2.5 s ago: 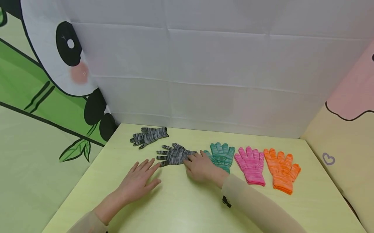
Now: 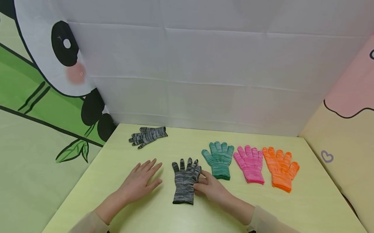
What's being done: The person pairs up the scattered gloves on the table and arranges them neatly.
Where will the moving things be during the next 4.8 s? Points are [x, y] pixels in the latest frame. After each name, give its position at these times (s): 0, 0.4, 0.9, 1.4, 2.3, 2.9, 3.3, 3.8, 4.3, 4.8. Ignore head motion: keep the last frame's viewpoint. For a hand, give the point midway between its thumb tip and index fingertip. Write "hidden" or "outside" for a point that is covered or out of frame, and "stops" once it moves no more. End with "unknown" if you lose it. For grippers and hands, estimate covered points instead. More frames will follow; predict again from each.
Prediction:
right hand: [193, 175] [186, 180] [184, 183] [189, 192] unknown

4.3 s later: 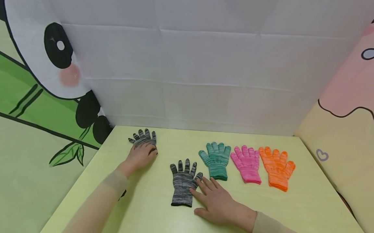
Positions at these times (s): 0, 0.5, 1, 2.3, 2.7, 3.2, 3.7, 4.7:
gray and black striped knit glove: [144, 140] [146, 144] [145, 147] [145, 169] [147, 180] [150, 180] stops
left hand: [151, 149] [135, 144] [133, 147] [135, 161] [138, 172] [143, 173] unknown

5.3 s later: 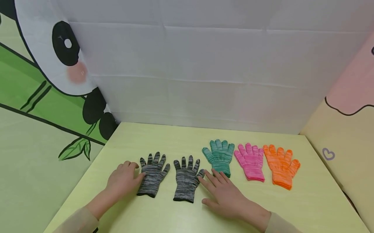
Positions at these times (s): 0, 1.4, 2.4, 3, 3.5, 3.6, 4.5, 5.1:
gray and black striped knit glove: [153, 176] [151, 173] [148, 175] [153, 168] [171, 166] [177, 167] [188, 176] [187, 177]
left hand: [136, 171] [138, 167] [138, 169] [141, 158] [158, 157] [164, 157] [177, 166] [175, 167]
right hand: [196, 188] [217, 187] unknown

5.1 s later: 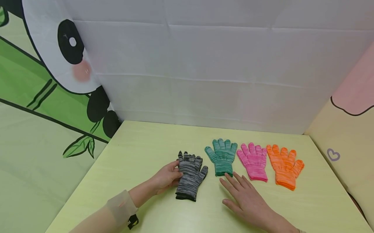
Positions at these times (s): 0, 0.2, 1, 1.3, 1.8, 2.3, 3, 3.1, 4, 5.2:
left hand: [178, 166] [176, 166] [174, 188] [175, 194] [176, 198] stops

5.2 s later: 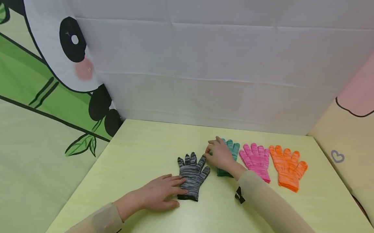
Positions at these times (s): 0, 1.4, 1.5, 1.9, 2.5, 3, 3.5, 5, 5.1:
right hand: [200, 155] [194, 174] [192, 182] [193, 198] unknown

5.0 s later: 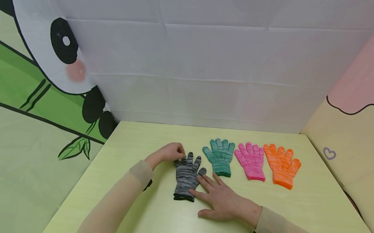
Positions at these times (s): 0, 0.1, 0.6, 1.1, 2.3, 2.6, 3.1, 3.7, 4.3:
left hand: [179, 155] [179, 154] [181, 156] [180, 155] [171, 156] [171, 157] [170, 164] [172, 191] [172, 195]

